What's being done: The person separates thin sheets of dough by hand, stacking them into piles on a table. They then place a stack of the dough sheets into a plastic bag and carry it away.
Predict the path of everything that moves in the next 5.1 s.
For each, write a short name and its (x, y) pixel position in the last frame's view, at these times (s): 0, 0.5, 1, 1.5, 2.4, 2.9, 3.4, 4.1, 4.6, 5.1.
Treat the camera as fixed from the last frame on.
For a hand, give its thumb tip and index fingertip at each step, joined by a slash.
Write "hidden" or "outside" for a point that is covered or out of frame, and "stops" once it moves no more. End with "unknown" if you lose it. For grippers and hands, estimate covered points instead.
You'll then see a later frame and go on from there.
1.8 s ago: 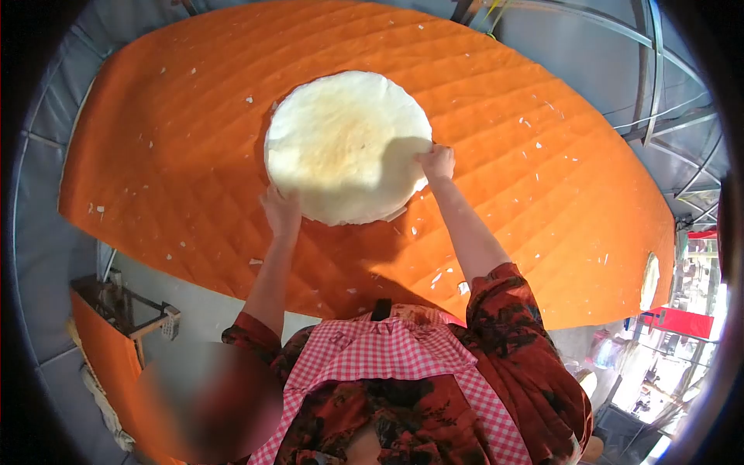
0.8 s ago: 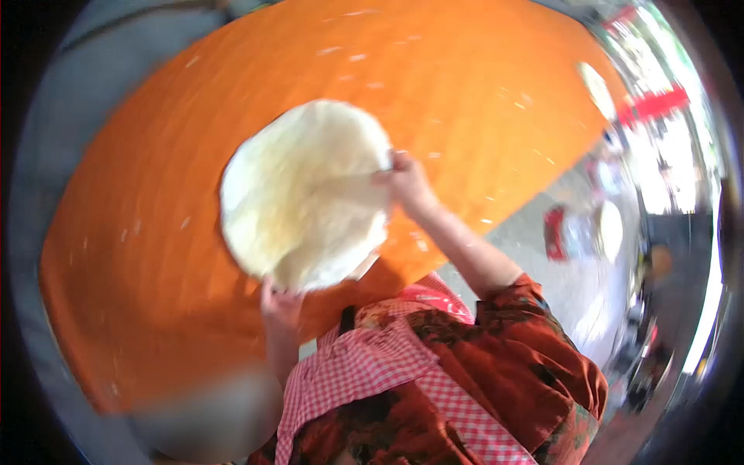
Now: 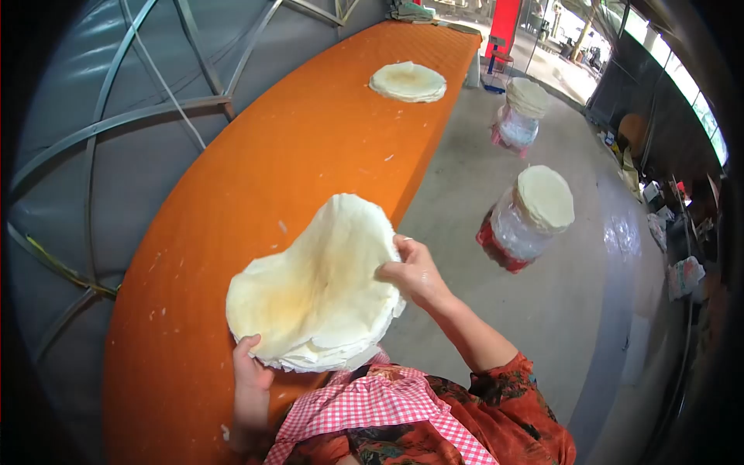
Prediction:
stack of round dough sheets: (319, 288) (444, 141) (453, 54) (410, 81) (404, 77) (393, 73) stops
left hand: (256, 337)/(259, 316) (402, 156)/(407, 156) (429, 52)/(430, 53) (397, 92)/(392, 94) (387, 87)/(376, 89) (383, 85)/(374, 90) (386, 80)/(376, 78) (381, 81)/(373, 84) stops
right hand: (381, 270)/(376, 253) (494, 132)/(492, 127) (486, 56)/(484, 51) (443, 86)/(444, 85) (440, 75)/(439, 71) (391, 70)/(381, 67) (379, 74)/(370, 80) (380, 76)/(373, 80) (381, 70)/(376, 74) (383, 66)/(380, 68)

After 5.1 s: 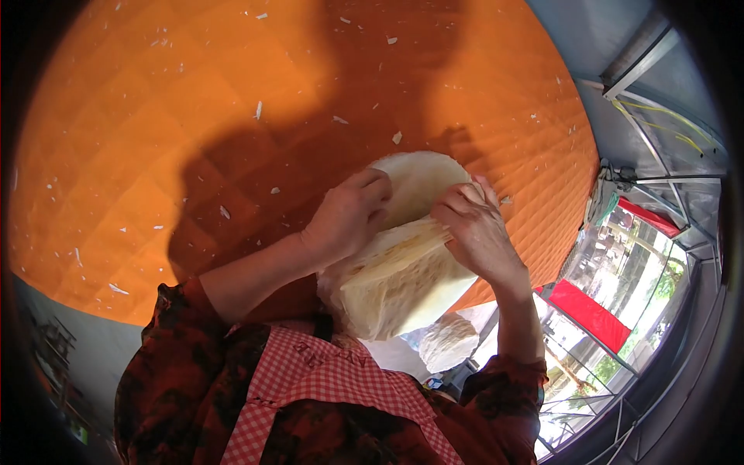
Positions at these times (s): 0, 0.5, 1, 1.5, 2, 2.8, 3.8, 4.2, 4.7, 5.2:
stack of round dough sheets: (401, 277) (407, 291) (417, 283) (437, 331) (440, 309) (434, 300) (488, 258) (488, 254) stops
stack of round dough sheets: (416, 186) (416, 186) (416, 186) (416, 186) (416, 186) (416, 186) (416, 186) (416, 186) (395, 239) (392, 233)
left hand: (381, 211)/(383, 195) (385, 260)/(393, 208) (379, 300)/(369, 244) (418, 321)/(414, 293) (417, 288)/(413, 274) (373, 284)/(387, 245) (351, 338)/(347, 337) (362, 331)/(364, 327) (364, 328)/(363, 322) (367, 313)/(368, 307)
right hand: (454, 227)/(443, 217) (464, 247)/(457, 238) (418, 338)/(418, 335) (374, 349)/(377, 328) (366, 365)/(369, 340) (439, 339)/(450, 319) (484, 298)/(489, 290) (484, 294)/(485, 284) (480, 297)/(483, 288) (483, 291)/(482, 282)

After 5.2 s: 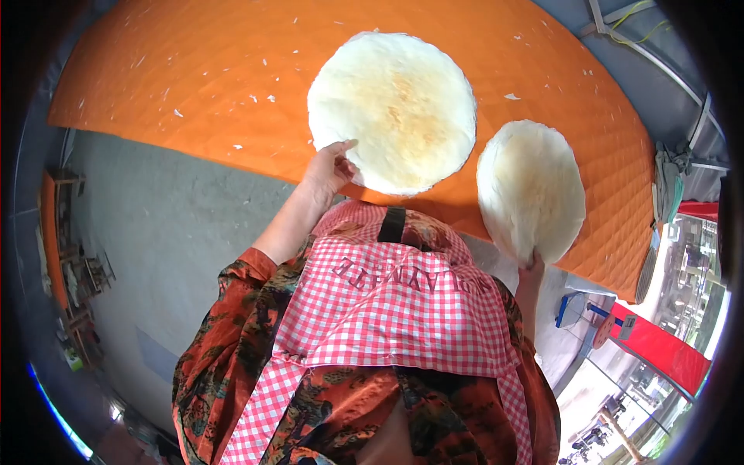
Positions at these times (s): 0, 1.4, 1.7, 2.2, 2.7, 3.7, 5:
stack of round dough sheets: (531, 192) (529, 190) (530, 192) (529, 191) (526, 190) (531, 199) (430, 92)
stack of round dough sheets: (392, 113) (393, 113) (393, 113) (394, 113) (403, 114) (417, 118) (417, 118)
left hand: (346, 143)/(351, 145) (354, 157)/(362, 158) (359, 151)/(362, 154) (355, 159)/(356, 162) (366, 173)/(364, 181) (495, 190)/(483, 177) (354, 74)/(359, 57)
right hand: (534, 249)/(534, 242) (534, 247)/(535, 242) (533, 248)/(535, 242) (533, 249)/(535, 241) (535, 248)/(536, 243) (574, 234)/(562, 228) (516, 121)/(522, 111)

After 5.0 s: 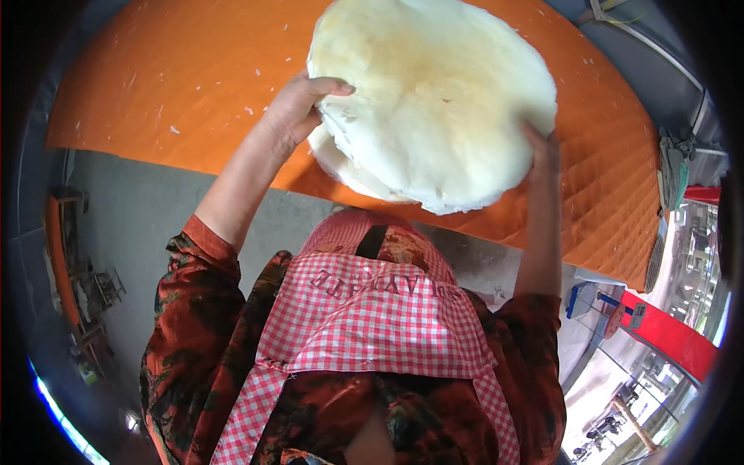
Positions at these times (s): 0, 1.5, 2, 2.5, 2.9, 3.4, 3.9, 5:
stack of round dough sheets: (432, 99) (399, 113) (398, 116) (398, 116) (398, 116) (398, 117) (401, 118) (400, 112)
left hand: (352, 86)/(356, 66) (337, 61)/(328, 54) (366, 88)/(372, 54) (365, 92)/(373, 60) (365, 95)/(373, 64) (364, 93)/(370, 62) (363, 94)/(367, 62) (320, 96)/(334, 108)
right hand: (522, 123)/(527, 111) (480, 142)/(479, 143) (462, 106)/(491, 92) (454, 109)/(479, 96) (324, 172)/(338, 139) (436, 180)/(437, 192) (436, 173)/(434, 173) (445, 170)/(443, 167)

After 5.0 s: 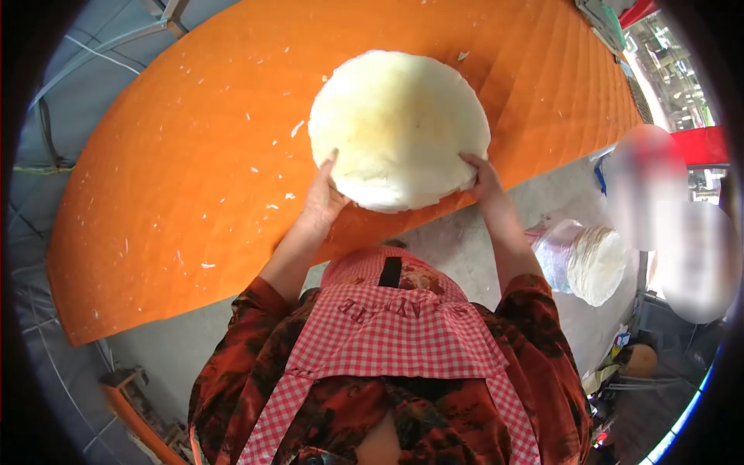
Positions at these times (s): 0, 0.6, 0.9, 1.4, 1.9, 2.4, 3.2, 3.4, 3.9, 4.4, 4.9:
stack of round dough sheets: (399, 130) (401, 134) (404, 133) (433, 182) (445, 376) (414, 393) stops
left hand: (334, 157)/(348, 161) (351, 172)/(348, 168) (346, 171)/(356, 172) (364, 137)/(366, 126) (461, 347)/(471, 338) (435, 374)/(440, 369) (443, 368)/(444, 364) (453, 378)/(466, 376) (436, 399)/(449, 400) (436, 387)/(449, 393) (386, 367)/(399, 381)
right hand: (463, 153)/(458, 152) (480, 106)/(471, 114) (466, 104)/(458, 110) (491, 225)/(490, 212) (422, 416)/(426, 411) (385, 416)/(383, 413) (385, 416)/(378, 414) (390, 424)/(382, 428) (446, 399)/(447, 403) (405, 413)/(410, 421) (412, 408)/(420, 417)

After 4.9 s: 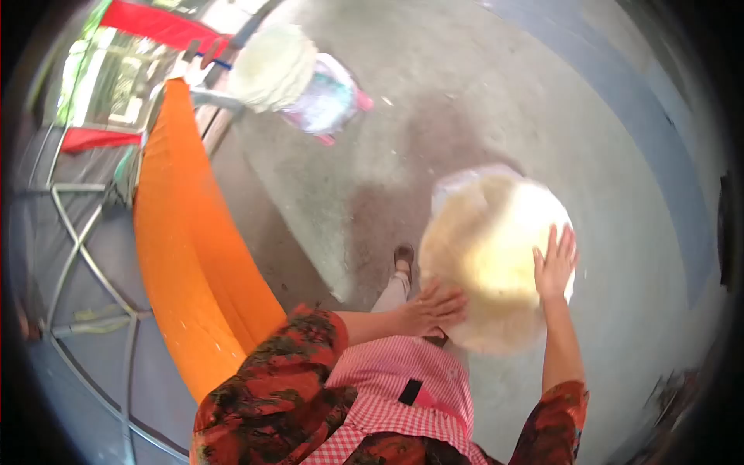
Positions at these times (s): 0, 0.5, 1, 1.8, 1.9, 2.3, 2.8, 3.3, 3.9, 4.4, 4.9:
folded strip of dough: hidden hidden hidden (141, 171) (141, 171) (141, 171) (141, 171) (141, 172) (135, 152) (132, 150) (116, 109)
left hand: (443, 338)/(465, 313) (331, 270)/(327, 251) (191, 218)/(175, 216) (191, 220)/(186, 222) (176, 205)/(174, 209) (146, 152)/(143, 155) (154, 151)/(150, 157) (151, 152)/(146, 158) (126, 164)/(127, 164) (126, 154)/(127, 156) (112, 100)/(112, 101)
right hand: (539, 249)/(556, 226) (535, 251)/(557, 226) (388, 155)/(398, 139) (198, 131)/(202, 132) (196, 130)/(200, 130) (167, 123)/(169, 124) (138, 160)/(139, 160) (139, 171)/(139, 173) (133, 152)/(134, 156) (141, 135)/(137, 140) (127, 102)/(123, 107)

